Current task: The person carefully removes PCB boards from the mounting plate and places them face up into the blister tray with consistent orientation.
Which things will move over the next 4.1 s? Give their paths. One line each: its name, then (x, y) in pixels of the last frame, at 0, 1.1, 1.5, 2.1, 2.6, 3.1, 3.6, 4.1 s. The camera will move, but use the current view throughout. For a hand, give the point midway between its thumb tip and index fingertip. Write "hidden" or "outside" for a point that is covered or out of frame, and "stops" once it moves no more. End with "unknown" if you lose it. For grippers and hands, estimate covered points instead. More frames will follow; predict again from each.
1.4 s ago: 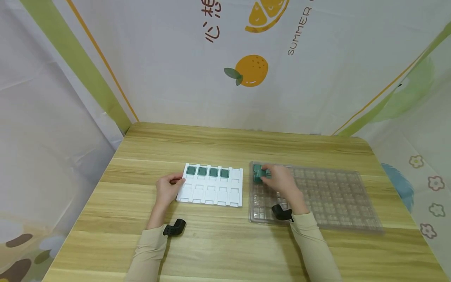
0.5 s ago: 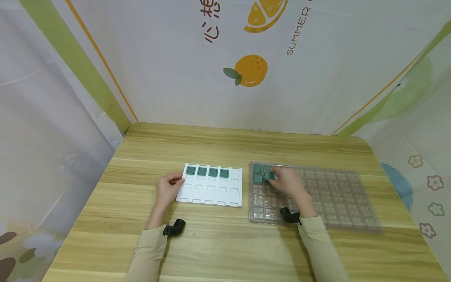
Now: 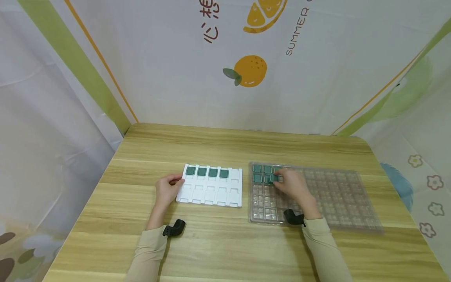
right hand: (272, 179) (277, 181) (278, 180) (273, 179) (263, 177) (254, 175) (248, 174) (242, 173)

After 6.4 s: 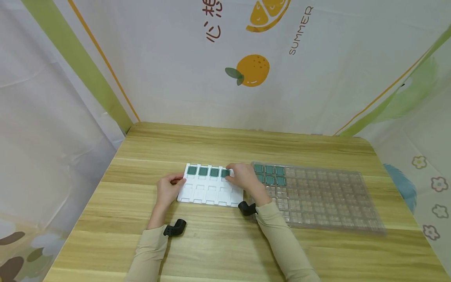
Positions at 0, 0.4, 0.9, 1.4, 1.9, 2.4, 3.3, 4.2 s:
green square PCB board: (225, 173) (225, 173) (226, 173) (226, 173) (229, 173) (235, 175) (247, 178) (255, 181)
right hand: (222, 174) (223, 174) (223, 174) (223, 173) (227, 173) (232, 176) (245, 180) (253, 183)

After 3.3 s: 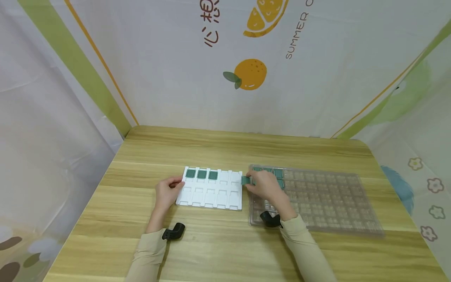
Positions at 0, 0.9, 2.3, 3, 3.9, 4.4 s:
green square PCB board: (245, 180) (254, 183) (258, 190) (258, 190) hidden hidden
right hand: (243, 182) (251, 185) (256, 192) (256, 192) (248, 187) (243, 185)

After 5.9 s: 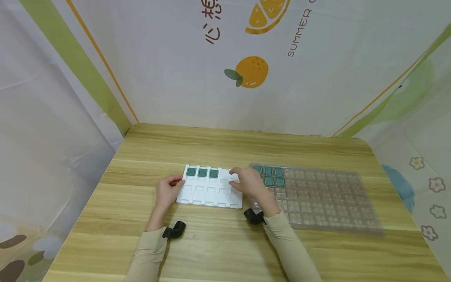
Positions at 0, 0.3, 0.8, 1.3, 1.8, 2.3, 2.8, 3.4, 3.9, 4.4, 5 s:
green square PCB board: (214, 173) (214, 173) (214, 173) (214, 173) (214, 173) (214, 173) (213, 173) (213, 173) (216, 172) (220, 175) (228, 175)
right hand: (226, 179) (223, 178) (219, 177) (216, 174) (213, 172) (212, 173) (211, 174) (211, 173) (214, 174) (217, 177) (226, 177)

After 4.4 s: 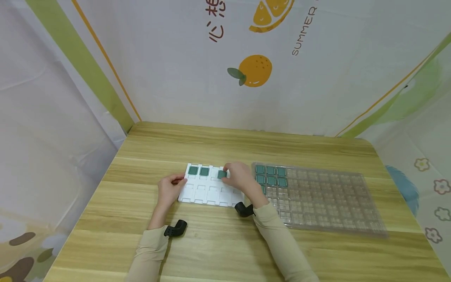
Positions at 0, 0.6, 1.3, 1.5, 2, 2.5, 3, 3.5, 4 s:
green square PCB board: (222, 174) (230, 175) (241, 176) (245, 177) (256, 179) (263, 183) (269, 189) (273, 190) (273, 190)
right hand: (219, 176) (228, 177) (239, 178) (242, 179) (253, 181) (259, 186) (268, 191) stops

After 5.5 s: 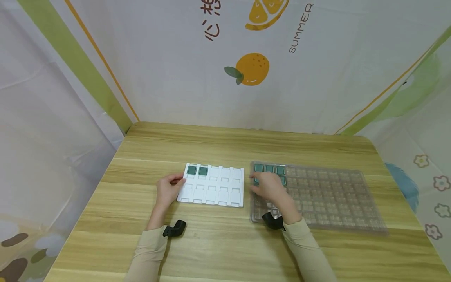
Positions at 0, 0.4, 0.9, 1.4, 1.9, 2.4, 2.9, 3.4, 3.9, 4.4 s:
right hand: (247, 183) (237, 182) (227, 180) (221, 179) (216, 177) (210, 174) (204, 172) (201, 171) stops

